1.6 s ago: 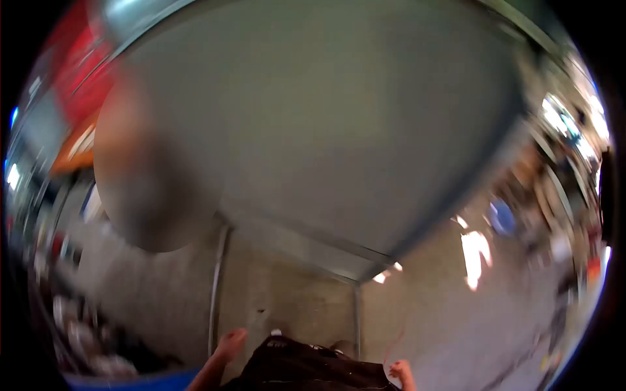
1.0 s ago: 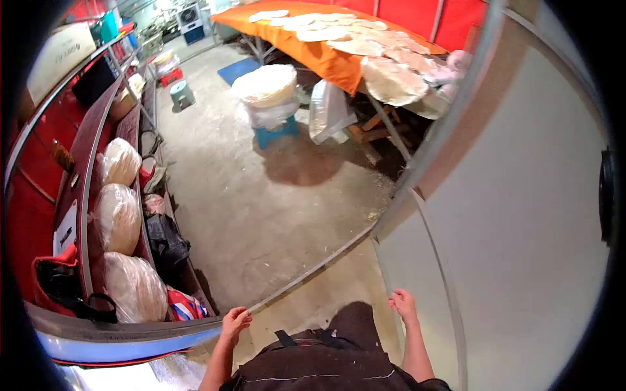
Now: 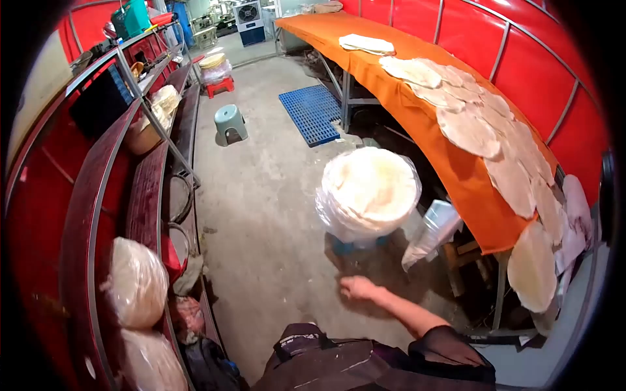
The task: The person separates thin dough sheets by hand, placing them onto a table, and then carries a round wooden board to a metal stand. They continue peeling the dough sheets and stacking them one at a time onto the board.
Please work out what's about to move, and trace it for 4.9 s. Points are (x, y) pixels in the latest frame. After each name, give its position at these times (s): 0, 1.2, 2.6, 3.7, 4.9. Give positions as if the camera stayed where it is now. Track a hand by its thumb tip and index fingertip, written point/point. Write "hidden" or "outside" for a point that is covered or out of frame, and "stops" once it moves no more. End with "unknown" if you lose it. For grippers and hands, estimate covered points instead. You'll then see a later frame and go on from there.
stack of thin round dough sheets: (367, 44) (367, 44) (358, 46) (358, 53) (346, 45)
thin round dough sheet: hidden hidden (356, 41) (358, 47) (379, 60)
left hand: outside (229, 111)/(227, 110) (344, 38)/(346, 42) (344, 46)/(345, 49) (327, 43)/(329, 42)
right hand: (344, 292)/(345, 289) (310, 60)/(313, 61) (340, 36)/(348, 40) (344, 45)/(345, 47) (375, 55)/(377, 55)

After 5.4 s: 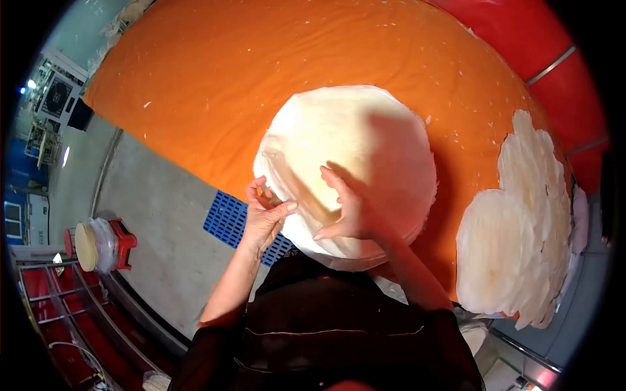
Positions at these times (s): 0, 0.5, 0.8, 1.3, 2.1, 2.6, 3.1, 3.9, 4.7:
thin round dough sheet: (344, 173) (348, 171) (355, 172) (358, 161) (509, 109) stops
thin round dough sheet: hidden hidden hidden hidden (382, 164) (379, 174) (372, 171) (507, 144) (511, 145)
left hand: (292, 205)/(268, 179) (279, 194)/(286, 192) (296, 208)/(296, 188) (303, 221)/(296, 203) (293, 222)/(287, 210) (304, 204)/(295, 192) (303, 205)/(298, 185) (302, 214)/(295, 191) (308, 193)/(297, 176)
right hand: (321, 230)/(325, 172) (313, 226)/(320, 215) (332, 222)/(339, 216) (342, 205)/(338, 202) (498, 136)/(499, 131) (325, 219)/(319, 170) (324, 189)/(314, 173) (534, 147)/(533, 145) (347, 195)/(344, 175)

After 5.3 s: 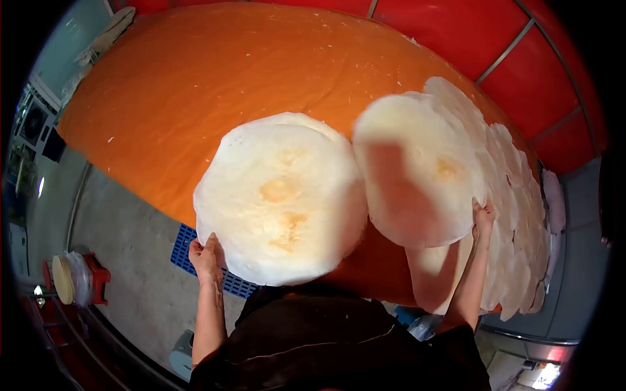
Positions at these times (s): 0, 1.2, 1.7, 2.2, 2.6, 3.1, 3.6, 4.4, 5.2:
stack of thin round dough sheets: (280, 199) (284, 200) (285, 198) (285, 198) (285, 198) (285, 197) (285, 197) (292, 186) (290, 193)
thin round dough sheet: (419, 170) (421, 190) stops
thin round dough sheet: (280, 197) (250, 195) (344, 114) (491, 96) (470, 100) hidden hidden hidden hidden
thin round dough sheet: hidden hidden (282, 199) (282, 199) (282, 199) (284, 194) (287, 193) (414, 83) (414, 83)
thin round dough sheet: hidden hidden hidden hidden hidden hidden hidden (302, 174) (289, 182)
left hand: (216, 236)/(212, 234) (237, 244)/(239, 232) (244, 237)/(245, 221) (230, 252)/(227, 248) (217, 227)/(196, 217) (246, 247)/(234, 229) (254, 243)/(232, 222) (254, 216)/(239, 197) (260, 201)/(236, 186)
right hand: (474, 195)/(478, 189) (273, 238)/(269, 228) (359, 111)/(351, 107) (495, 120)/(496, 121) (396, 145)/(398, 135) (275, 265)/(252, 205) (268, 237)/(264, 225) (430, 107)/(423, 106) (271, 212)/(264, 198)

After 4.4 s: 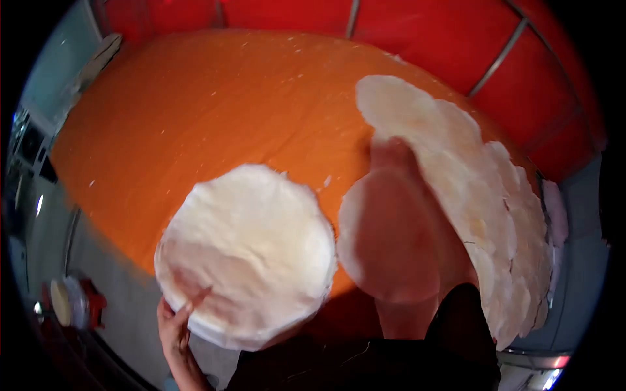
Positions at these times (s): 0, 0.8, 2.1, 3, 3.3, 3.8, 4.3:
stack of thin round dough sheets: (245, 256) (247, 259) (251, 255) (243, 260) (244, 261) (204, 239) (203, 245)
thin round dough sheet: (245, 254) (240, 257) (362, 160) stops
thin round dough sheet: hidden hidden (253, 248) (247, 258) (247, 257) (368, 242) (397, 295)
left hand: (193, 306)/(183, 280) (199, 289)/(180, 268) (196, 275)/(190, 255) (193, 292)/(183, 268) (192, 290)/(187, 273) (135, 238)/(144, 227) (128, 239)/(136, 217)
right hand: (408, 147)/(400, 146) (214, 296)/(206, 282) (219, 302)/(229, 238) (215, 299)/(213, 276) (211, 290)/(214, 287) (434, 282)/(432, 271) (215, 270)/(236, 243)

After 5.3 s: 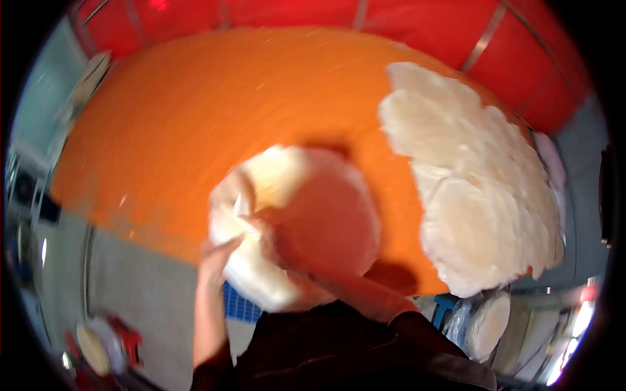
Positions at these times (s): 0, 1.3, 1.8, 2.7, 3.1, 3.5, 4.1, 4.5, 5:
stack of thin round dough sheets: (293, 228) (311, 210) (307, 216) (289, 232) (292, 230) (297, 231) (307, 236) (300, 230) (275, 239)
thin round dough sheet: (298, 223) (424, 136) (424, 136) (424, 136) (424, 136) hidden hidden hidden hidden
thin round dough sheet: hidden (285, 227) (310, 218) (344, 181) (429, 121) (428, 179) (425, 191) stops
thin round dough sheet: hidden hidden hidden hidden (292, 228) (297, 229) (310, 232) (312, 229) (403, 217)
left hand: (242, 240)/(235, 224) (252, 238)/(237, 215) (260, 224)/(250, 207) (240, 254)/(243, 246) (230, 255)/(229, 245) (228, 255)/(230, 242) (271, 238)/(256, 212) (242, 255)/(240, 240) (223, 283)/(225, 275)
right hand: (273, 232)/(271, 218) (377, 131)/(374, 115) (282, 219)/(275, 209) (410, 132)/(414, 139) (503, 72)/(496, 69) (485, 199)/(489, 196) (275, 263)/(277, 213) (286, 238)/(282, 227) (443, 193)/(438, 183)

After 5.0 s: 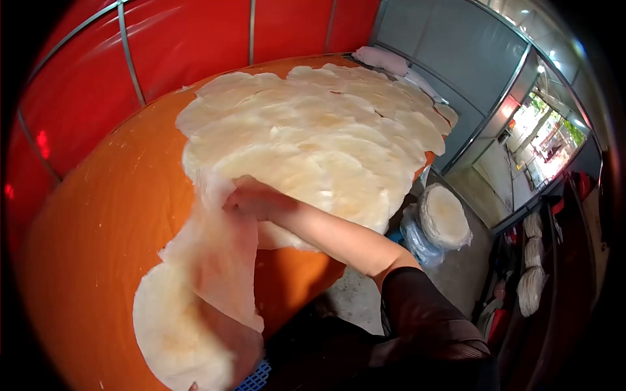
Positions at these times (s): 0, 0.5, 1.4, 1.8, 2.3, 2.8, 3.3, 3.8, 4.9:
stack of thin round dough sheets: (191, 327) (195, 322) (452, 209) (486, 226) (496, 179) (484, 167) (465, 152) (465, 139) (462, 147)
thin round dough sheet: (220, 254) (439, 146) (470, 315) (501, 296) (520, 216) (504, 148) (469, 106) (410, 74) (418, 84)
left hand: (189, 386)/(186, 379) (176, 331)/(172, 326) (448, 182)/(444, 177) (481, 200)/(481, 200) (494, 171)/(490, 168) (484, 163)/(483, 163) (475, 155)/(472, 154) (474, 138)/(471, 138) (476, 144)/(473, 145)
right hand: (237, 205)/(228, 201) (448, 148)/(441, 135) (489, 318)/(490, 316) (508, 297)/(508, 295) (523, 219)/(523, 216) (500, 150)/(496, 147) (466, 92)/(463, 92) (416, 72)/(414, 71) (433, 101)/(429, 97)

